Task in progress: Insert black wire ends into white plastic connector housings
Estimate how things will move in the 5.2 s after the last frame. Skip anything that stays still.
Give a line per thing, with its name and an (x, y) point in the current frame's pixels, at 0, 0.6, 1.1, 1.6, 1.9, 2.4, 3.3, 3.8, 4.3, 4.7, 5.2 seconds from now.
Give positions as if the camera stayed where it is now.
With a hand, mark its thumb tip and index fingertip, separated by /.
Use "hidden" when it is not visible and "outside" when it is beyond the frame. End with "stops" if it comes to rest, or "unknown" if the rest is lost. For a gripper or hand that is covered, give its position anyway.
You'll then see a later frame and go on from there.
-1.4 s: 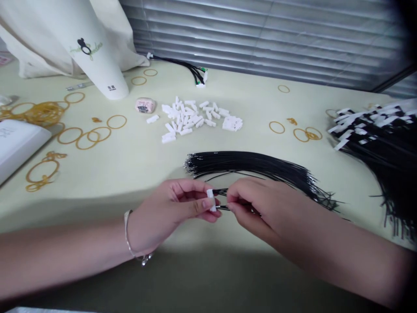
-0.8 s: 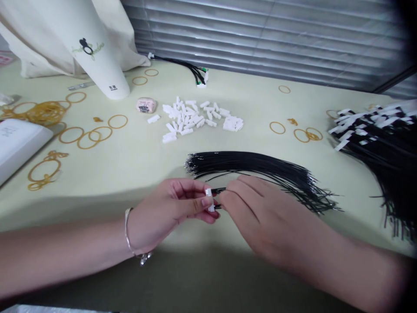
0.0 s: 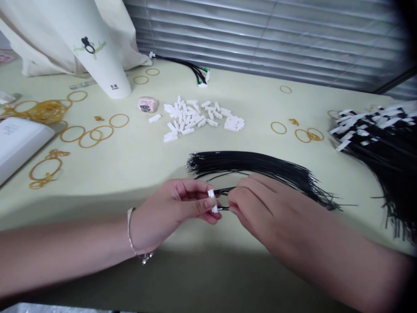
white connector with black wires: (213, 201) (213, 201) (220, 218) (212, 196) (213, 198) (213, 198) (225, 245) (225, 236) (212, 196) stops
thin black wire: hidden hidden (215, 176) (232, 199) (230, 204) (228, 204) hidden hidden hidden hidden hidden
thin black wire: hidden hidden hidden hidden hidden hidden (198, 176) (206, 173) (265, 179) (257, 188) (218, 218)
left hand: (220, 204)/(218, 197) (219, 204)/(217, 197) (223, 222)/(223, 220) (218, 197)/(218, 193) (220, 200)/(218, 197) (218, 200)/(217, 197) (221, 247)/(231, 248) (224, 242)/(230, 239) (219, 198)/(218, 195) (220, 197)/(219, 195) (219, 198)/(217, 190)
right hand: (255, 212)/(243, 220) (244, 215)/(236, 222) (224, 178)/(219, 178) (248, 194)/(244, 207) (263, 208)/(245, 217) (242, 201)/(238, 217) (202, 178)/(199, 177) (213, 170)/(212, 175) (270, 186)/(271, 186) (264, 193)/(261, 195) (231, 213)/(222, 218)

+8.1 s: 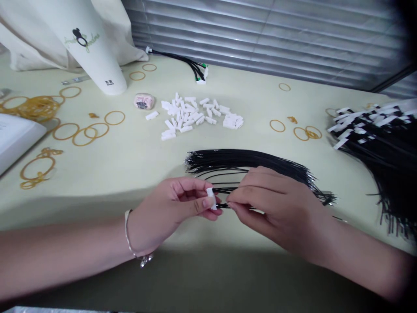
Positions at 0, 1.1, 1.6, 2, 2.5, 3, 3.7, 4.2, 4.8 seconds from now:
white connector with black wires: (212, 198) (241, 188) outside outside hidden hidden hidden hidden hidden
thin black wire: hidden hidden hidden hidden hidden hidden (220, 178) (245, 171) (248, 185)
left hand: (219, 201)/(218, 195) (220, 243)/(237, 198) (214, 249)/(228, 202) (216, 245)/(228, 194) (215, 263)/(241, 247) (218, 260)/(235, 249) outside (218, 205)/(221, 205) (218, 203)/(216, 202)
right hand: (235, 201)/(236, 210) (264, 191)/(261, 193) unknown

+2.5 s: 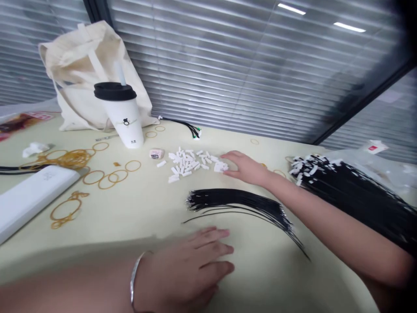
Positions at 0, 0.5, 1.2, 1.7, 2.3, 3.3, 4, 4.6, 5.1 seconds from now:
white plastic connector housing: hidden hidden hidden (212, 234) (211, 233) (211, 234) (211, 235) (216, 251) (213, 236)
thin black wire: hidden hidden (216, 213) (232, 207) (235, 217) (238, 220) (228, 226) (244, 237) (243, 223)
thin black wire: hidden hidden hidden hidden hidden hidden hidden (224, 208) (241, 199)
left hand: (216, 288)/(235, 271) (218, 279)/(230, 271) outside (215, 235)/(217, 235) (215, 233)/(214, 233) (215, 233)/(213, 235) (215, 235)/(213, 235) (218, 255)/(218, 256) (217, 236)/(216, 236)
right hand: (227, 170)/(224, 158) (219, 183)/(214, 182) (207, 217)/(204, 215) (224, 212)/(224, 218) (224, 220)/(229, 231) (228, 224)/(236, 235) (221, 230)/(225, 238) (216, 216)/(214, 214) (229, 199)/(227, 200)

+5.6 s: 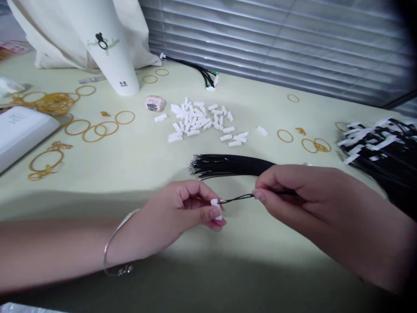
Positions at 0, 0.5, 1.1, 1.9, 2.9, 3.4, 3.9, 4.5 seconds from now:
white plastic connector housing: (216, 210) (216, 209) (215, 210) (216, 205) (216, 209) (223, 250) (220, 214) (215, 201)
thin black wire: (248, 196) (244, 196) (250, 195) (258, 193) hidden hidden hidden hidden
thin black wire: (277, 193) (274, 195) (264, 198) (262, 196) (228, 201) hidden hidden hidden
thin black wire: hidden hidden hidden hidden hidden (227, 176) (249, 168) (260, 209)
left hand: (223, 211)/(220, 210) (223, 211)/(220, 210) (224, 211)/(219, 211) (222, 206)/(224, 202) (221, 209)/(221, 208) (222, 252)/(229, 256) (226, 225)/(222, 221) (221, 202)/(222, 199)
right hand: (263, 192)/(271, 209) (256, 194)/(264, 209) (250, 195)/(255, 213) (272, 207)/(263, 184) (242, 207)/(235, 214) (220, 178)/(217, 176) (242, 166)/(240, 167) (240, 204)/(247, 218)

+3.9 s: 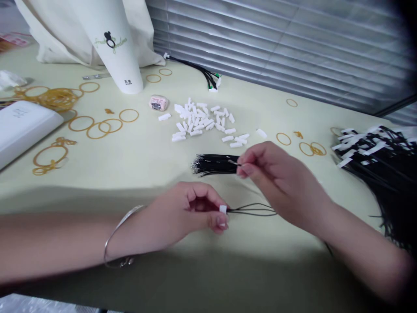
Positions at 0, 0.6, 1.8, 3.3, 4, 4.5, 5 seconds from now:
white plastic connector housing: (223, 211) (219, 199) (218, 198) (217, 205) (215, 193) (217, 195) (218, 200)
thin black wire: (251, 168) (260, 207) (253, 203) (245, 213) (235, 199) (237, 201) (233, 208)
left hand: (229, 222)/(225, 218) (224, 199)/(225, 197) (225, 197)/(222, 195) (226, 205)/(220, 206) (222, 192)/(218, 191) (223, 197)/(217, 193) (226, 199)/(220, 195)
right hand: (244, 166)/(242, 167) (241, 202)/(248, 216) (238, 199)/(244, 214) (233, 207)/(237, 224) (262, 193)/(245, 201) (245, 204)/(239, 207) (241, 209)/(246, 220)

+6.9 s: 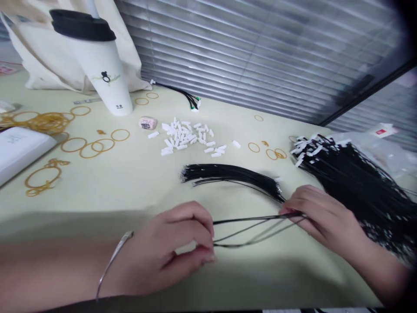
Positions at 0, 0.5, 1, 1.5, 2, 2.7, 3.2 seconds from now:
white plastic connector housing: (212, 235) (214, 292) (205, 237) (209, 239) (205, 214) (203, 204) (203, 204)
thin black wire: hidden hidden hidden (213, 182) (232, 178) (237, 207) (235, 204)
left hand: (207, 246)/(215, 255) (215, 276)/(236, 267) (206, 240)/(214, 241) (209, 248)/(215, 241) (210, 223)/(209, 214) (208, 210)/(205, 201) (208, 212)/(205, 201)
right hand: (288, 215)/(282, 212) (280, 197)/(278, 196) (250, 195)/(242, 188) (208, 184)/(206, 182) (220, 181)/(221, 179) (226, 211)/(229, 223) (224, 207)/(226, 217)

